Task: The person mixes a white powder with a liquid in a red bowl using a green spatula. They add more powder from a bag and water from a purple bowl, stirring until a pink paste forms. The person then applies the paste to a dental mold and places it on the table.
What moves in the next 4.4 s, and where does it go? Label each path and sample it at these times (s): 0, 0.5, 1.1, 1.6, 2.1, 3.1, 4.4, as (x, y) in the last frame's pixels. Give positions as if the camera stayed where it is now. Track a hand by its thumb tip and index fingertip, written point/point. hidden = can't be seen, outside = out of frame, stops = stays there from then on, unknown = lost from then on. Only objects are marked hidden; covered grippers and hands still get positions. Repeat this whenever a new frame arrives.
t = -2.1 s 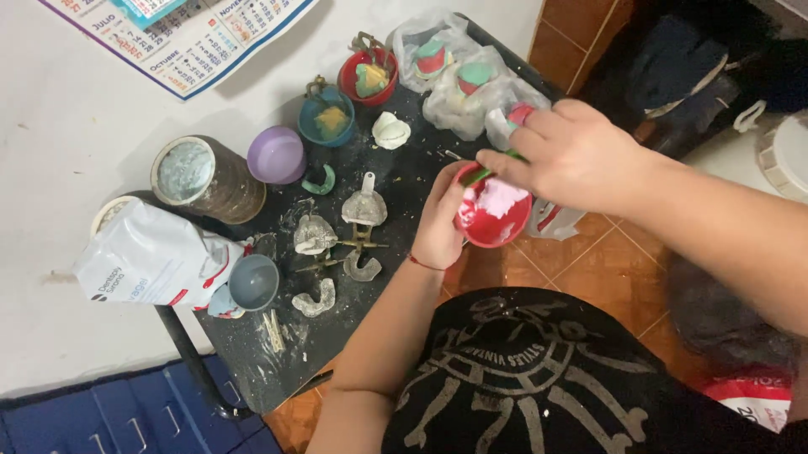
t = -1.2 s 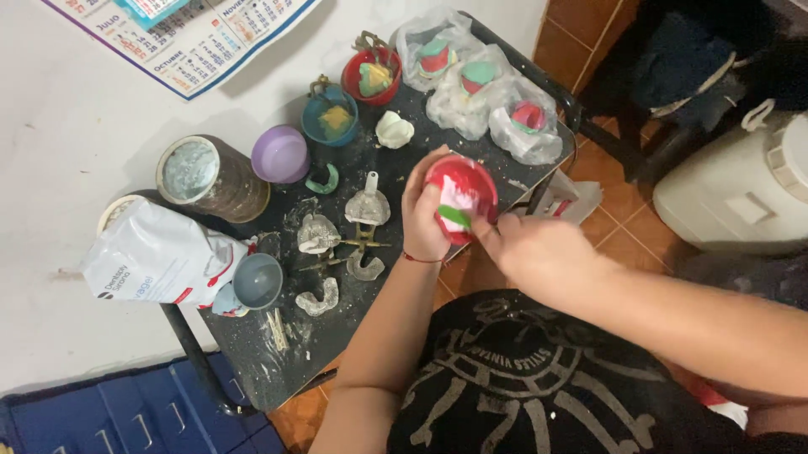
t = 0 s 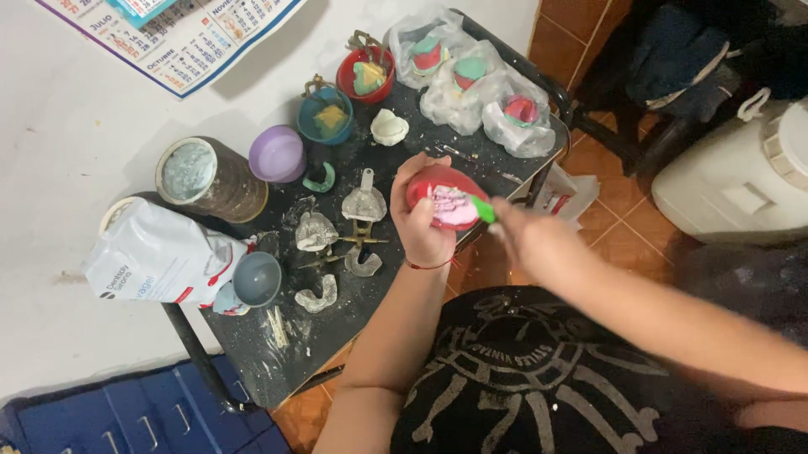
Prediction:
red mixing bowl: (446, 198) (443, 191) (429, 194) stops
green spatula: (481, 208) (518, 208) (510, 189) (476, 194) (450, 212) (486, 185) (488, 169)
perforated metal lower impression tray: (362, 264) (362, 264) (362, 264) (364, 281) (423, 264) (441, 196) (444, 223)
left hand: (435, 198)/(424, 161) (411, 186)/(420, 169) (418, 222)/(416, 205) (371, 289)/(369, 288) (391, 268)/(403, 280) (480, 224)/(415, 165) (476, 265)/(432, 175)
right hand: (498, 228)/(493, 211) (527, 222)/(510, 221) (511, 197)/(503, 198) (481, 202)/(476, 211) (436, 242)/(420, 228) (459, 188)/(469, 193) (499, 185)/(485, 156)

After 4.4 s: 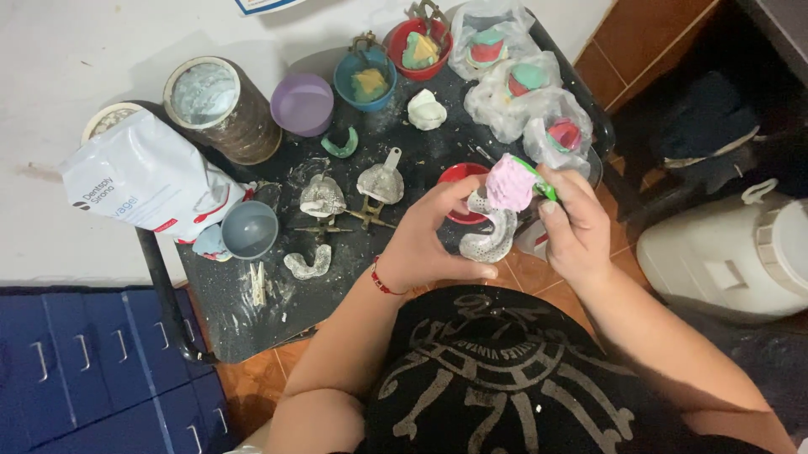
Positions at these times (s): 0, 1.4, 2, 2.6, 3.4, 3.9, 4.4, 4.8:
green spatula: (540, 184) (533, 195) (515, 217) (528, 200) (553, 217) (551, 208) (521, 209) (557, 196)
perforated metal lower impression tray: (492, 230) (461, 195) (469, 187) (468, 186) (481, 231) (473, 243) (475, 204) (447, 187)
left hand: (509, 280)/(489, 175) (484, 235)/(444, 153) (495, 220)/(448, 151) (494, 226)/(441, 145) (475, 280)/(489, 188) (462, 291)/(482, 200) (489, 258)/(454, 160) (476, 232)/(431, 153)
right hand: (546, 204)/(541, 170) (565, 207)/(543, 191) (542, 229)/(523, 210) (555, 209)/(542, 193) (585, 214)/(565, 216) (595, 204)/(569, 203) (544, 231)/(538, 209) (572, 218)/(569, 193)

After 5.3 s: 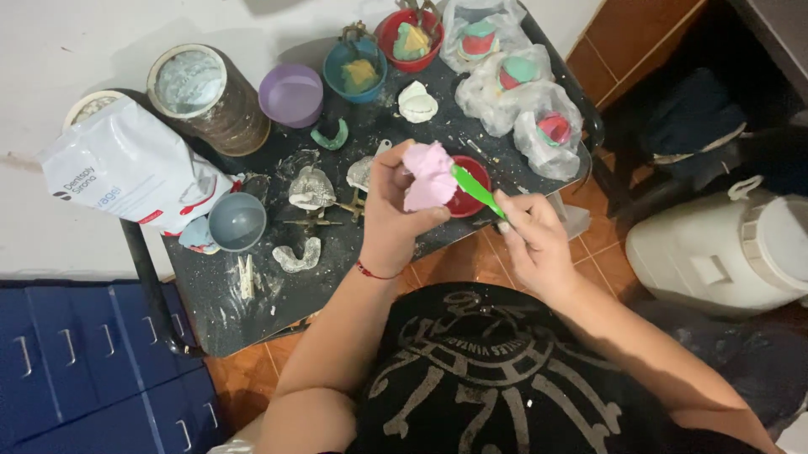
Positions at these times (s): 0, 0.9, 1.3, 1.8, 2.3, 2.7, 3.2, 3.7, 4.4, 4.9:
green spatula: (482, 195) (501, 177) (471, 206) (470, 194) (469, 182) stops
perforated metal lower impression tray: (429, 177) (453, 175) (417, 171) (426, 203) (466, 253) (479, 238) (554, 191) (553, 201) (568, 210) (577, 219)
left hand: (453, 212)/(412, 148) (475, 210)/(432, 147) (446, 200)/(398, 145) (447, 258)/(411, 162) (449, 302)/(472, 202) (458, 289)/(480, 178) (357, 152)/(387, 140) (444, 217)/(449, 202) (432, 191)/(418, 170) (366, 47)/(366, 30)
right hand: (508, 222)/(501, 195) (510, 214)/(507, 170) (500, 228)/(490, 200) (474, 200)/(465, 192) (500, 258)/(472, 235) (508, 257)/(480, 229) (574, 212)/(555, 174) (580, 217)/(553, 193) (594, 231)/(570, 207) (590, 244)/(577, 227)

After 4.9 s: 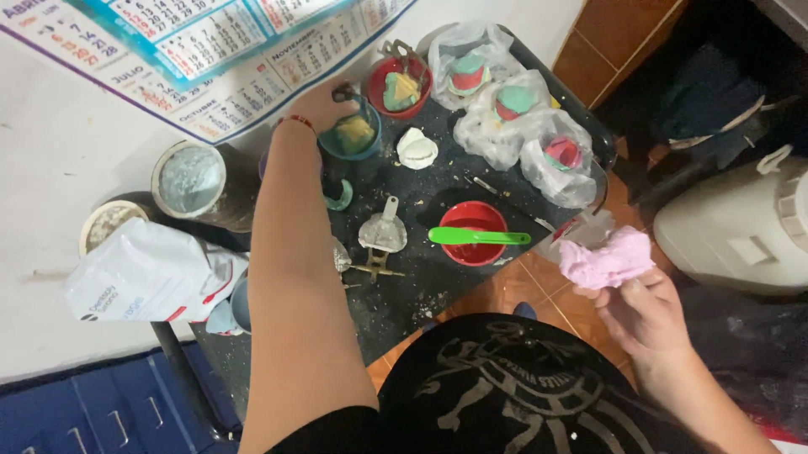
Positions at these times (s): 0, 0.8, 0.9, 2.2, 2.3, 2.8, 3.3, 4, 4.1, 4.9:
perforated metal lower impression tray: (606, 260) (599, 252) (599, 252) (459, 251) (457, 266) (463, 292) (478, 291) (481, 285) (481, 284) (468, 264)
yellow-green dental model on brass articulator: (352, 122) (346, 109) (344, 110) (435, 250) (431, 252) (438, 269) (441, 282) (445, 289) (445, 289) (430, 265)
left hand: (355, 105)/(352, 85) (352, 92)/(329, 70) (350, 92)/(329, 73) (406, 211)/(415, 210) (411, 214)/(419, 217) (426, 236)/(429, 240) (424, 249)/(434, 258) (438, 278)/(423, 285) (438, 276)/(425, 285) (407, 248)/(419, 234)
right hand: (625, 287)/(606, 266) (617, 278)/(601, 236) (616, 278)/(602, 235) (477, 265)/(470, 244) (481, 273)/(470, 260) (483, 303)/(482, 286) (513, 314)/(487, 282) (502, 290)/(488, 256) (500, 290)/(488, 255) (544, 246)/(526, 216)

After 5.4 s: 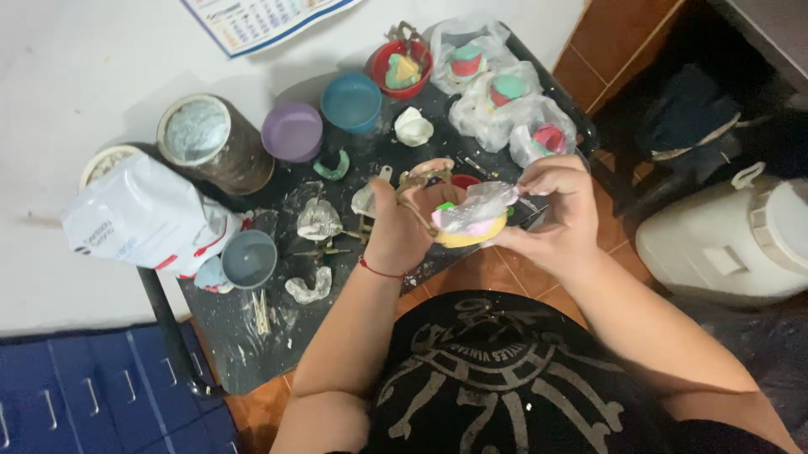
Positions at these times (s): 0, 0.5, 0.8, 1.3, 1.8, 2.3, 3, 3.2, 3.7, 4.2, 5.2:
perforated metal lower impression tray: (477, 207) (428, 219) (442, 213) (439, 196) (445, 198) (450, 205) (444, 204) (450, 207) (456, 229) (421, 274) (422, 279)
yellow-green dental model on brass articulator: (448, 217) (431, 222) (440, 220) (429, 206) (429, 205) (434, 214) (439, 213) (442, 218) (449, 228) (430, 234) (430, 235)
left hand: (371, 168)/(449, 161) (377, 168)/(454, 162) (382, 168)/(459, 163) (364, 174)/(431, 184) (382, 169)/(435, 165) (389, 170)/(448, 173) (393, 171)/(456, 176) (396, 172)/(457, 180) (410, 176)/(474, 186) (389, 169)/(457, 166) (389, 187)/(463, 191)
right hand: (481, 238)/(536, 194) (513, 296)/(494, 192) (497, 316)/(486, 198) (440, 283)/(469, 189) (438, 297)/(427, 232) (468, 282)/(451, 224) (561, 284)/(502, 220) (510, 303)/(483, 230) (577, 257)/(500, 214) (598, 319)/(491, 249) (530, 358)/(455, 269)

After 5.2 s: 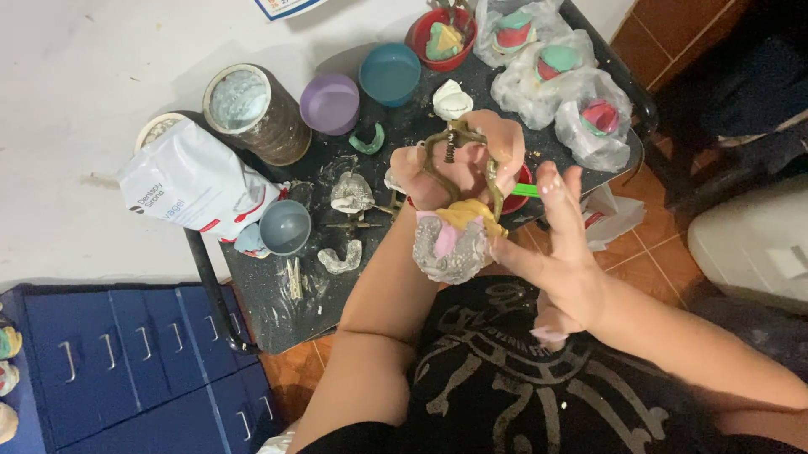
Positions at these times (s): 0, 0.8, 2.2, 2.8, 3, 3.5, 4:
perforated metal lower impression tray: (451, 251) (479, 262) (309, 312) (306, 288) stops
yellow-green dental model on brass articulator: (462, 204) (480, 216) (288, 324) (286, 299) stops
left hand: (423, 153)/(500, 161) (461, 173)/(538, 170) (291, 326)/(265, 306) (293, 315)/(256, 294) (284, 310)/(243, 292) (509, 213)/(528, 140) (518, 216)/(526, 142)
right hand: (560, 339)/(486, 244) (653, 278)/(518, 216) (531, 195)/(506, 188) (531, 201)/(514, 194) (530, 216)/(505, 194) (523, 237)/(508, 217) (560, 227)/(529, 199)

